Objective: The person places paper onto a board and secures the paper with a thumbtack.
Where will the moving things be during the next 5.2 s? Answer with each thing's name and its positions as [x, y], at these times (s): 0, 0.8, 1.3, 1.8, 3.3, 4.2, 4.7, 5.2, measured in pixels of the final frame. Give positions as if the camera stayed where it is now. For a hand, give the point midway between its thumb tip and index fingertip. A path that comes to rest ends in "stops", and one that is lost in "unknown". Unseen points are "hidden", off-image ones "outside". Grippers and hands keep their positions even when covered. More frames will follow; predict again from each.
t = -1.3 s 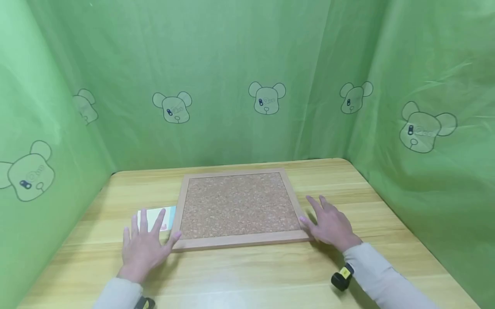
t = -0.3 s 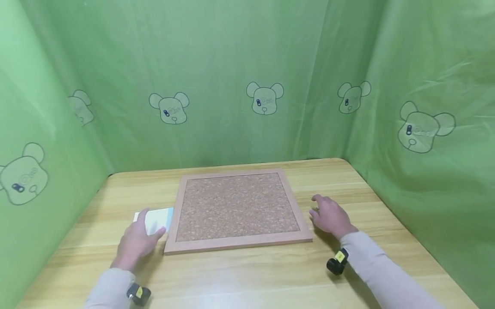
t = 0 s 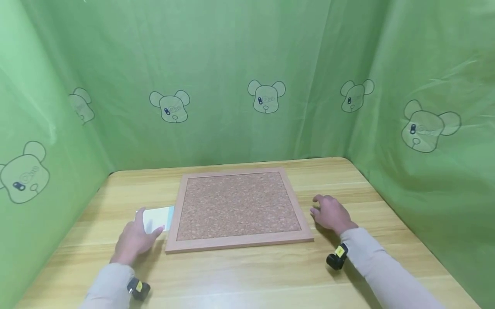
left hand: [166, 216] [162, 220] [160, 221] [157, 224] [153, 223] [152, 227] [152, 227] [150, 223]
right hand: [323, 204] [324, 207] [325, 210] stops

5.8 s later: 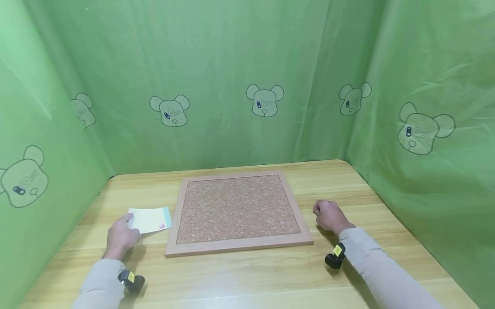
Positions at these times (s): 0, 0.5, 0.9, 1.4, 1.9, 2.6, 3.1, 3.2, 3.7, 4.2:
white note paper with blue edge: [149, 220] [148, 216] [149, 213] [149, 211] [147, 208] [154, 206] [158, 206] [159, 205] [164, 204] [167, 203]
left hand: [146, 223] [144, 219] [146, 218] [146, 215] [143, 212] [150, 210] [155, 209] [155, 209] [160, 209] [164, 207]
right hand: [327, 214] [325, 212] [325, 211] [323, 211] [323, 209] [322, 207] [320, 206] [319, 206] stops

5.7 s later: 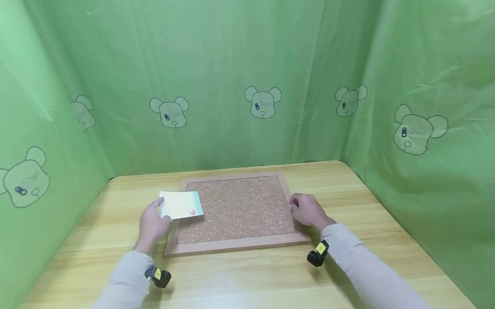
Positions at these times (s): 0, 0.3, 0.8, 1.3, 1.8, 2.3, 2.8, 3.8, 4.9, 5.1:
white note paper with blue edge: [181, 204] [184, 205] [191, 204] [198, 204] [206, 205] [212, 206] [220, 207] [233, 207] [237, 212] [237, 212]
pink thumbtack: hidden hidden hidden hidden [277, 201] [273, 200] [270, 201] [262, 201] [259, 201] [257, 202]
left hand: [177, 207] [181, 207] [188, 206] [195, 206] [203, 206] [209, 207] [217, 207] [229, 207] [236, 211] [236, 211]
right hand: [302, 205] [301, 205] [297, 204] [293, 203] [290, 203] [285, 202] [281, 203] [275, 203] [270, 205] [268, 206]

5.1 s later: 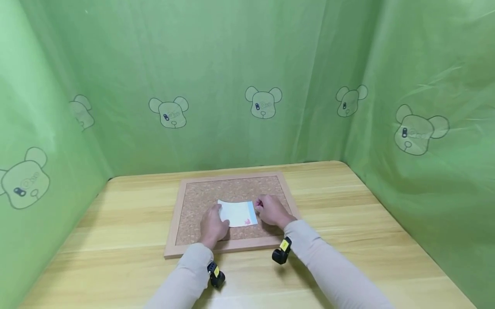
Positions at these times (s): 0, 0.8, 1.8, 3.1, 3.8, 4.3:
pink thumbtack: [258, 203] [248, 199] [240, 197] hidden hidden hidden
right hand: [269, 207] [259, 204] [250, 203] stops

